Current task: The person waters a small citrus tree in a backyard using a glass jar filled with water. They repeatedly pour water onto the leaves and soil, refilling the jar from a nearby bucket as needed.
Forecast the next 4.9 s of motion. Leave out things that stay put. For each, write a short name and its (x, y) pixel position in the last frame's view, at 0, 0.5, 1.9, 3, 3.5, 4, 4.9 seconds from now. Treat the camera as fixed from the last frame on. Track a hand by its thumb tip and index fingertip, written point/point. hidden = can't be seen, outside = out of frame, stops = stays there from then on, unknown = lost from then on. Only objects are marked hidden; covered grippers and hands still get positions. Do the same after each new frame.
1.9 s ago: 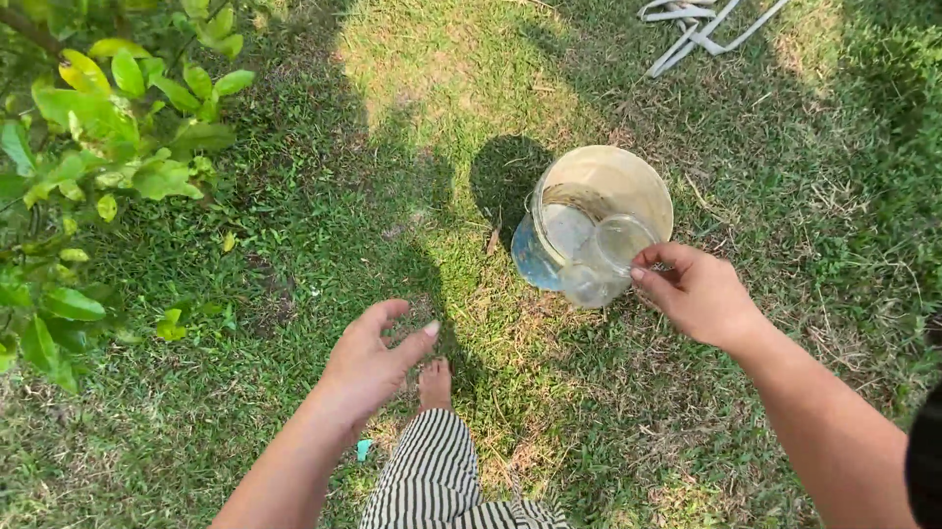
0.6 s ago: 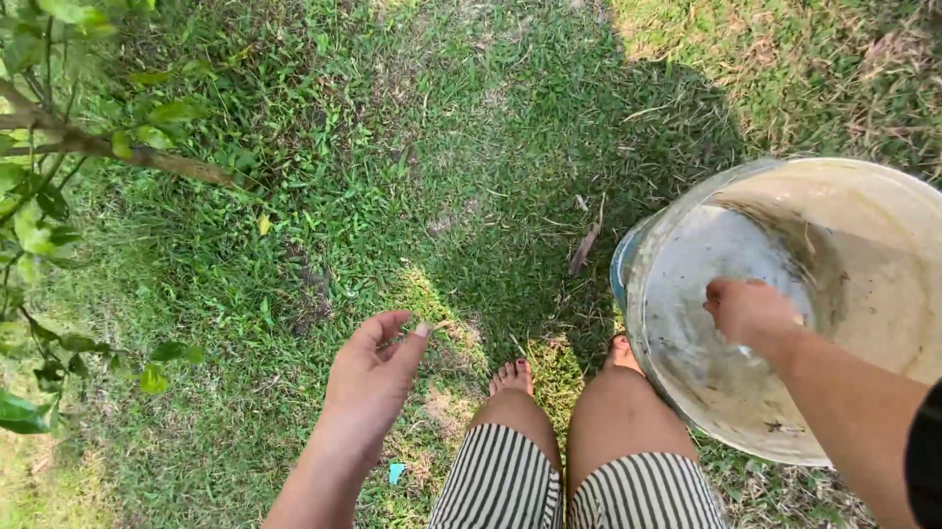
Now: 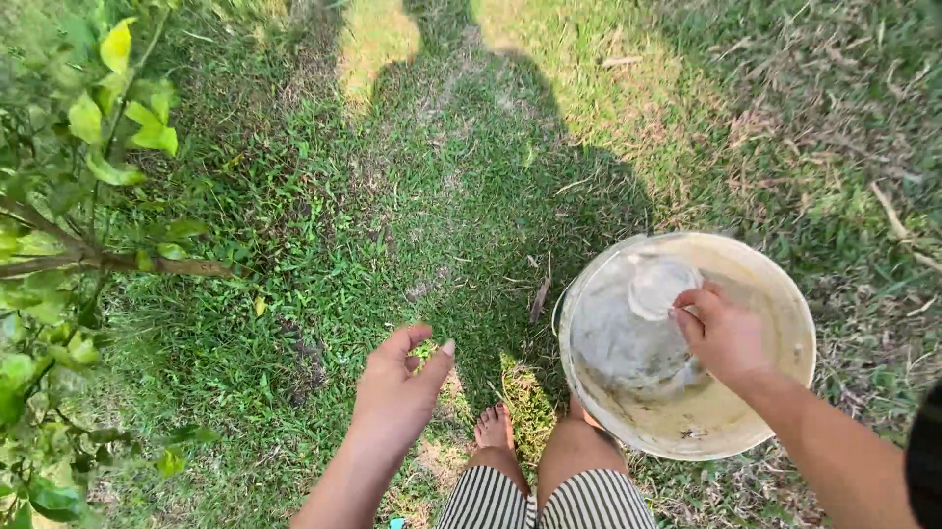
clear glass jar: (659, 291) (892, 124) outside hidden hidden outside outside
left hand: (452, 345)/(435, 330) (793, 340)/(672, 101) outside outside outside outside outside
right hand: (676, 314)/(679, 308) outside outside unknown

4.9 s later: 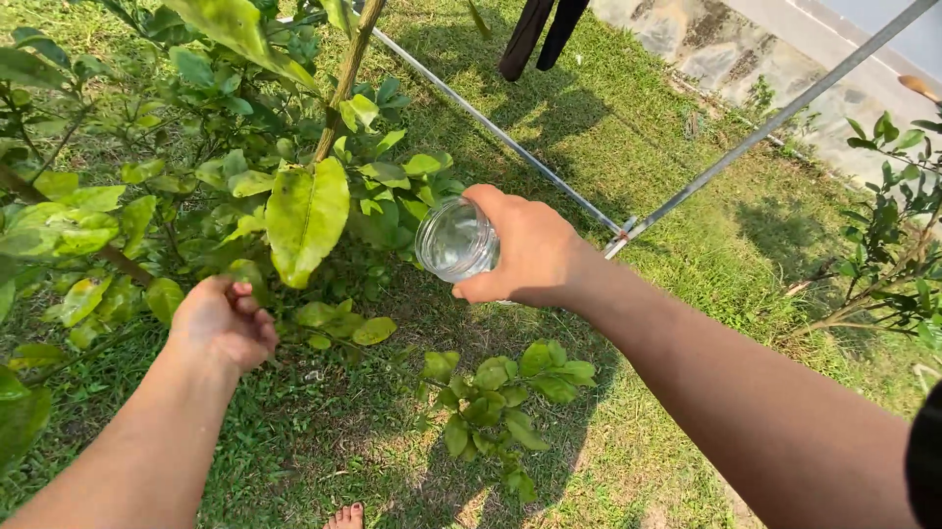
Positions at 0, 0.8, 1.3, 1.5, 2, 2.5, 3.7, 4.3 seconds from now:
clear glass jar: (464, 245) (455, 243) (419, 286) (352, 239) (496, 278) (438, 314) (410, 292) (438, 274)
left hand: (235, 278)/(243, 288) (348, 258)/(351, 269) (226, 316)/(250, 314) (245, 255)/(258, 254) (396, 286)/(415, 287) (264, 296)/(280, 296) (159, 248)/(186, 238) (174, 242)/(162, 241)
right hand: (455, 292)/(460, 206) (438, 276)/(450, 194) (420, 329)/(420, 244) (355, 296)/(358, 201) (480, 325)/(495, 240) (430, 365)/(441, 279) (370, 334)/(411, 251) (407, 289)/(439, 223)

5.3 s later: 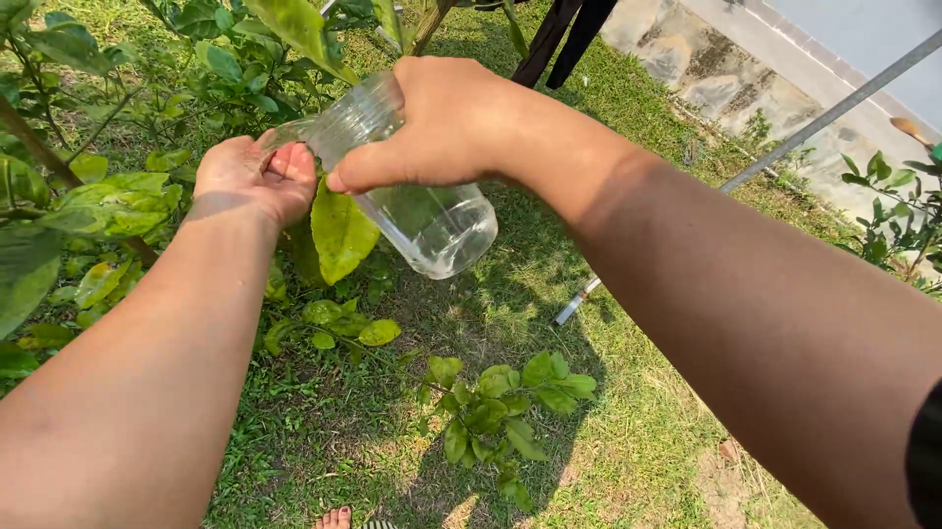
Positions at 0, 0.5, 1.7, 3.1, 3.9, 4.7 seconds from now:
clear glass jar: (405, 179) (474, 275) (416, 254) (416, 285) (480, 303) (409, 287)
left hand: (254, 146)/(267, 136) (162, 188)/(192, 189) (273, 221)/(284, 215) (300, 241)/(321, 242) (212, 153)/(231, 156) (306, 255)/(321, 256)
right hand: (337, 189)/(388, 135) (451, 286)/(477, 232) (366, 283)/(415, 217) (381, 325)/(416, 253) (451, 330)/(473, 258) (379, 324)/(414, 254)

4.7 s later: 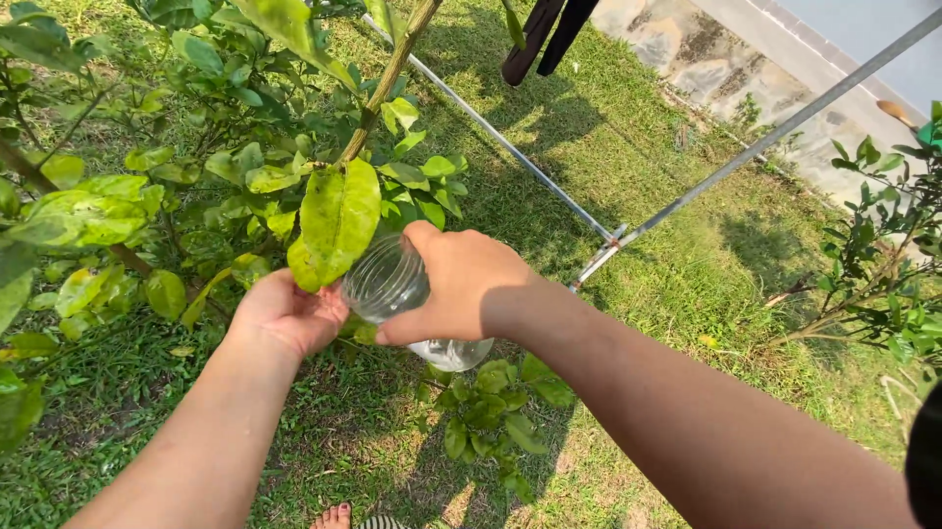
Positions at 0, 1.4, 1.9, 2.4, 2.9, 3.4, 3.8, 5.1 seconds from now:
clear glass jar: (409, 298) (378, 294) (441, 319) (421, 308) (368, 284) (422, 312) (443, 322) (504, 192)
left hand: (299, 260)/(314, 260) (255, 252)/(270, 249) (132, 177)/(149, 182) (274, 283)/(300, 284) (277, 224)/(293, 219) (108, 201)/(161, 180) (202, 275)/(229, 269) (418, 210)/(436, 203)
right hand: (380, 340)/(413, 261) (338, 338)/(381, 258) (413, 361)/(435, 271) (400, 355)/(422, 274) (321, 313)/(371, 238) (392, 339)/(415, 258) (424, 358)/(431, 282) (514, 249)/(493, 152)

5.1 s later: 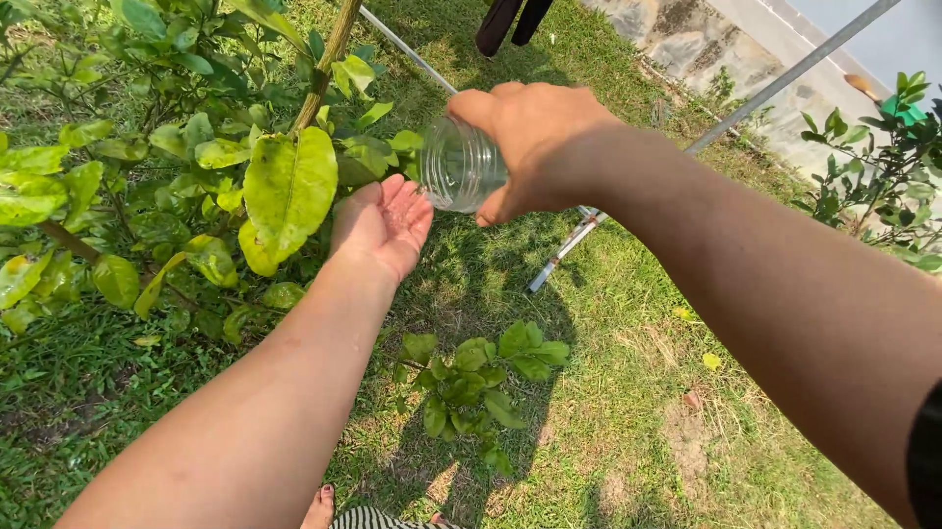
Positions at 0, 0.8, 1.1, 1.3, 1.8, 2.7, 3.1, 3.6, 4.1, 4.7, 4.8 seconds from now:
clear glass jar: (471, 165) (412, 170) (474, 214) (493, 237) (440, 279) (458, 370) outside outside outside outside outside
left hand: (384, 187)/(403, 179) (277, 216)/(297, 200) (356, 232)/(375, 227) (370, 247)/(388, 244) (16, 224)/(85, 196) (305, 468)/(291, 444) outside outside outside outside outside
right hand: (482, 226)/(458, 121) (409, 228)/(413, 132) (462, 260)/(471, 182) (477, 282)/(500, 211) (439, 334)/(442, 248) (453, 427)/(450, 307) outside/(560, 514) outside outside outside outside

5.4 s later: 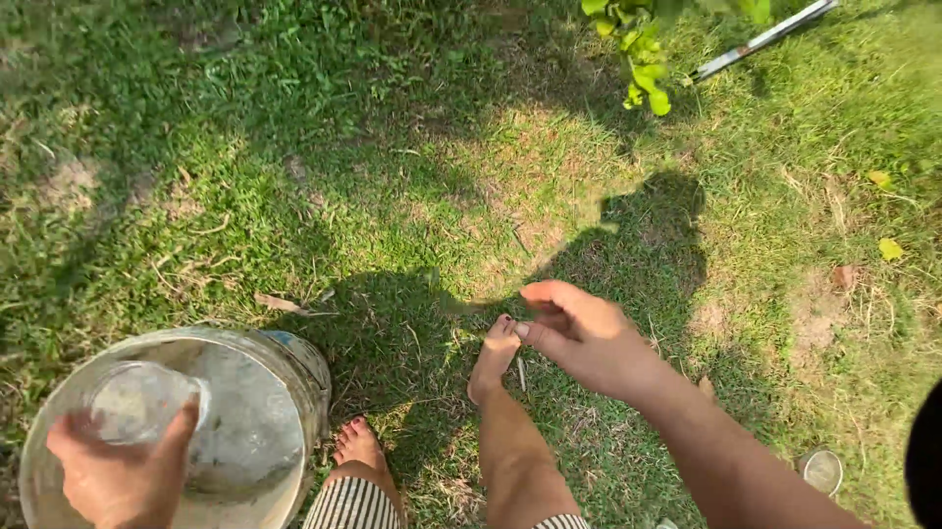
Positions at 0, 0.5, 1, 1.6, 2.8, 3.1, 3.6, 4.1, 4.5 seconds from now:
clear glass jar: (144, 407) (493, 125) outside outside hidden hidden hidden hidden hidden
left hand: (192, 403)/(87, 419) (557, 263)/outside outside outside unknown
right hand: (524, 336)/(521, 299) (715, 373)/(720, 150) outside outside unknown

